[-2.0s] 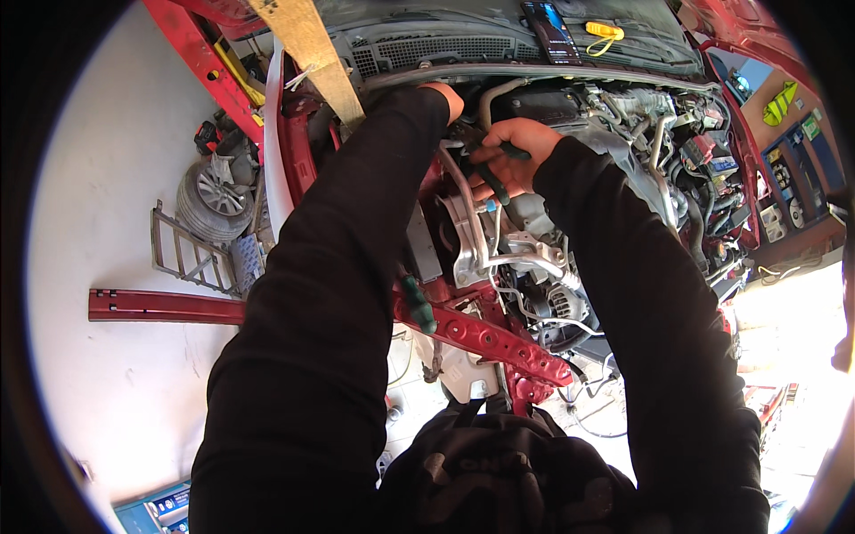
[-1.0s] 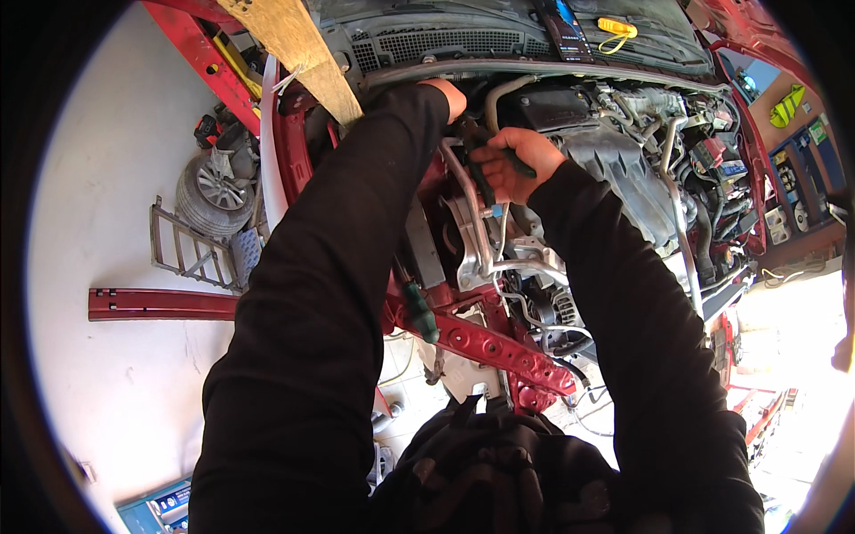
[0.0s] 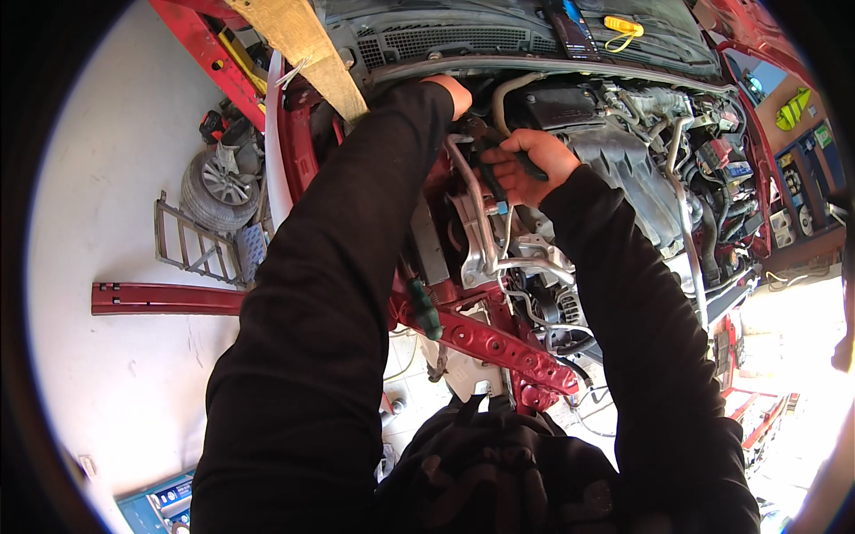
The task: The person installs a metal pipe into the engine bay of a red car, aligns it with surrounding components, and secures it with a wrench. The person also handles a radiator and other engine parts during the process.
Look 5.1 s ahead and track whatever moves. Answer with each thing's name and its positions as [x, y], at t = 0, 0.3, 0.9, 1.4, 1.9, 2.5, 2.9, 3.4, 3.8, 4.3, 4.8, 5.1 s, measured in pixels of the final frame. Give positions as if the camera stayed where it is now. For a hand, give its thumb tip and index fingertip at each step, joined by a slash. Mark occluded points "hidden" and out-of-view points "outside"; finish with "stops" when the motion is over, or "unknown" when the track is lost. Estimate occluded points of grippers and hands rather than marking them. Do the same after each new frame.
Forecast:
teal-handled pliers: [490, 151] [492, 150] [486, 143] [488, 142] [496, 144] [503, 150] hidden hidden hidden hidden hidden [485, 117]
left hand: [455, 113]/[446, 114] [454, 115]/[450, 113] [460, 109]/[447, 113] [458, 106]/[447, 113] [465, 109]/[451, 116] [462, 104]/[451, 116] [450, 112]/[445, 115] [459, 110]/[456, 113] [458, 107]/[456, 108] stops
right hand: [501, 141]/[482, 160] [499, 139]/[485, 156] [490, 127]/[476, 145] [496, 135]/[482, 150] [501, 139]/[494, 155] [501, 173]/[497, 174] [520, 141]/[520, 128] [512, 117]/[514, 86] [509, 126]/[510, 93] [498, 134]/[512, 106] [495, 128]/[509, 119] [501, 137]/[513, 122]

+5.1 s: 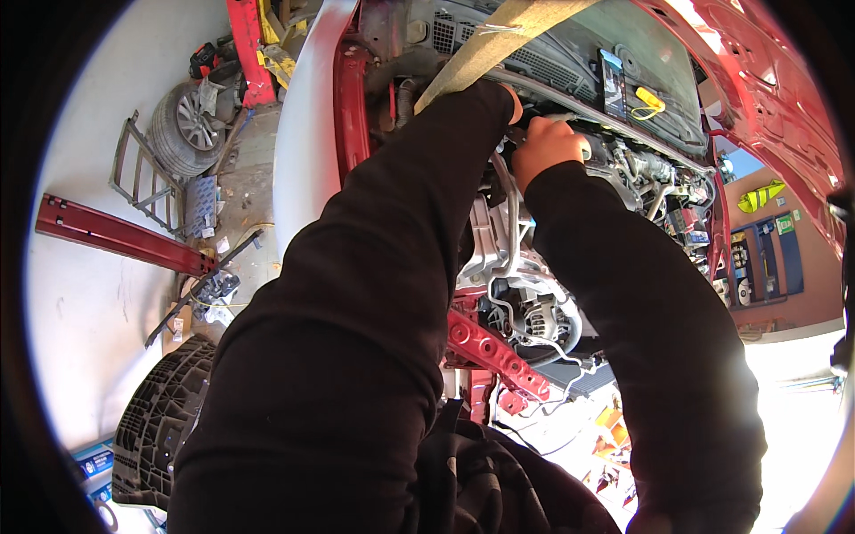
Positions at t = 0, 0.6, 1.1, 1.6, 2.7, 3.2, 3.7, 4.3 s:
left hand: [490, 121]/[486, 117] [508, 120]/[499, 115] [503, 124]/[499, 120] [496, 121]/[493, 119] [496, 123]/[500, 116] [492, 127]/[494, 122] [514, 118]/[506, 108] [491, 130]/[493, 115]
right hand: [528, 159]/[540, 148] [524, 148]/[539, 136] [528, 156]/[531, 148] [529, 156]/[536, 137] [484, 166]/[495, 162] [525, 171]/[528, 167] [528, 145]/[531, 147] [552, 137]/[547, 138]

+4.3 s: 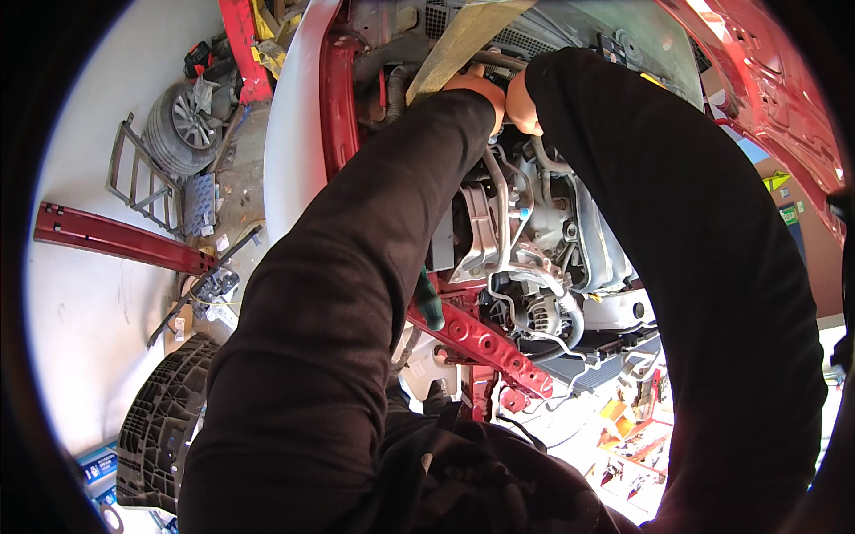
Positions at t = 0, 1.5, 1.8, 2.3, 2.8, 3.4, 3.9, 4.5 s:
teal-handled pliers: hidden [557, 392] [555, 390] [547, 390] [565, 380] [566, 300] [538, 307] [531, 313]
left hand: [489, 118]/[491, 103] [490, 123]/[487, 110] [481, 129]/[473, 123] [473, 123]/[471, 110] [461, 141]/[468, 123] [467, 145]/[472, 125] [468, 148]/[472, 131] [464, 130]/[465, 126]
right hand: [552, 124]/[547, 125] [569, 433]/[567, 414] [569, 428]/[566, 409] [561, 426]/[560, 410] [569, 420]/[574, 400] [561, 337]/[568, 316] [537, 337]/[545, 315] [531, 334]/[541, 313]

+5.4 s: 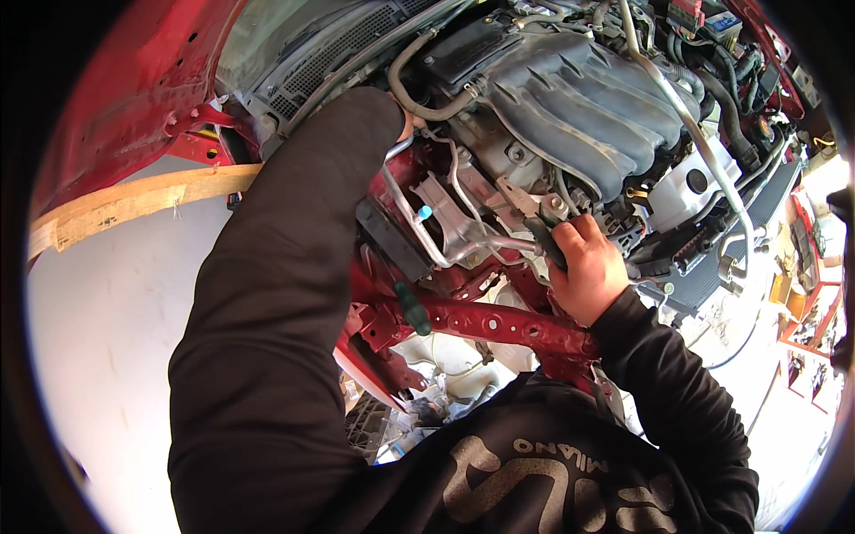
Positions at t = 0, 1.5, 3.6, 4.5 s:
teal-handled pliers: [537, 227] [555, 233] [669, 461] hidden
left hand: [410, 132]/[423, 115] [411, 135]/[412, 117] [448, 258]/[437, 234] unknown
right hand: [557, 265]/[559, 239] [574, 265]/[581, 247] [661, 474]/[673, 467] [671, 437]/[676, 431]

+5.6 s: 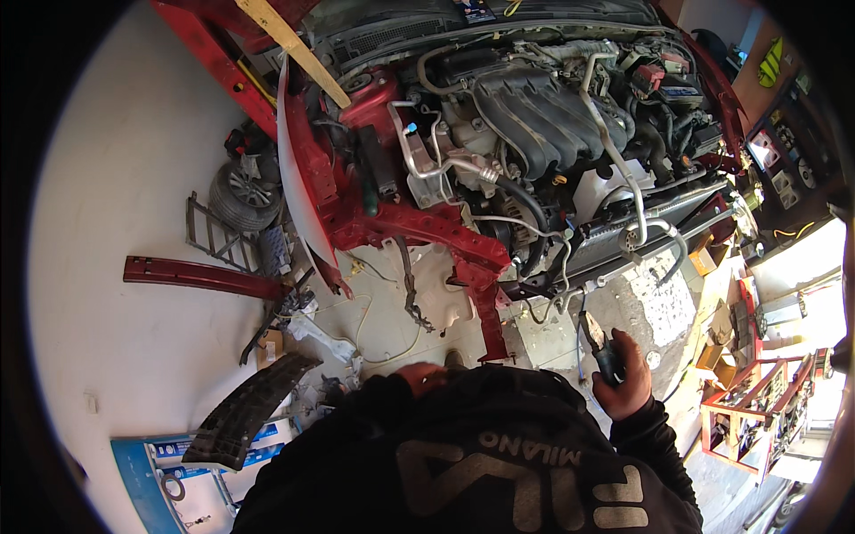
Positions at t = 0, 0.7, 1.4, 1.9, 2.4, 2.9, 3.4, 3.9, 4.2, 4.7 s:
teal-handled pliers: [603, 352] [696, 215] [512, 57] [508, 62] [518, 77] [520, 85] stops
left hand: [441, 387]/[442, 372] [401, 380]/[399, 381] [456, 445]/[449, 441] [460, 435]/[452, 435] [449, 429]/[443, 429] [456, 440]/[450, 441] [432, 381]/[421, 371] [404, 110]/[414, 103] [429, 133]/[447, 118] [438, 145]/[446, 130]
right hand: [601, 375]/[614, 339] [683, 240]/[697, 246] [517, 72]/[518, 53] [517, 76]/[517, 53] [540, 107]/[536, 83] [534, 105]/[533, 79] [481, 219]/[482, 214] [465, 222]/[476, 216] [473, 224]/[484, 227] [481, 234]/[490, 236]

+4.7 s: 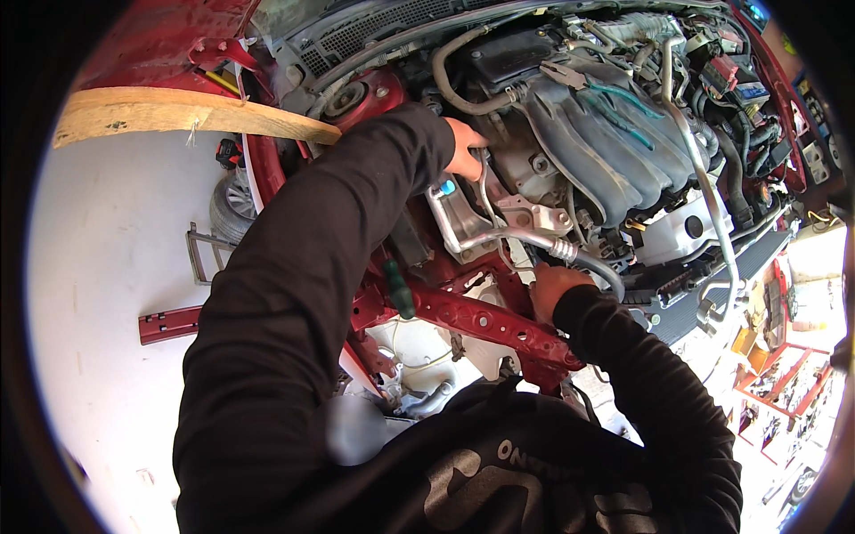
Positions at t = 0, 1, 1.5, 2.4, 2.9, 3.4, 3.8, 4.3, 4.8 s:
long bent aluminium pipe with hose end: [699, 167] [699, 167] [699, 167] [699, 167] [699, 167] [741, 213] [821, 275] [781, 447] [667, 471]
thin bent metal AC line: [526, 270] [526, 269] [523, 271] [536, 265] [521, 267] [518, 265] [512, 262] [524, 251] [524, 251]
left hand: [476, 178]/[480, 144] [444, 198]/[452, 156] [449, 198]/[463, 156] [448, 199]/[463, 156] [444, 196]/[461, 155] [441, 196]/[460, 154] [437, 191]/[456, 151] [428, 137]/[438, 119] [585, 456]/[596, 441]
right hand: [536, 284]/[545, 280] [537, 284]/[542, 277] [540, 291]/[543, 289] [556, 284]/[559, 284] [539, 293]/[547, 282] [752, 272]/[758, 282] [818, 324]/[815, 335] [759, 460]/[750, 466] [648, 475]/[641, 483]

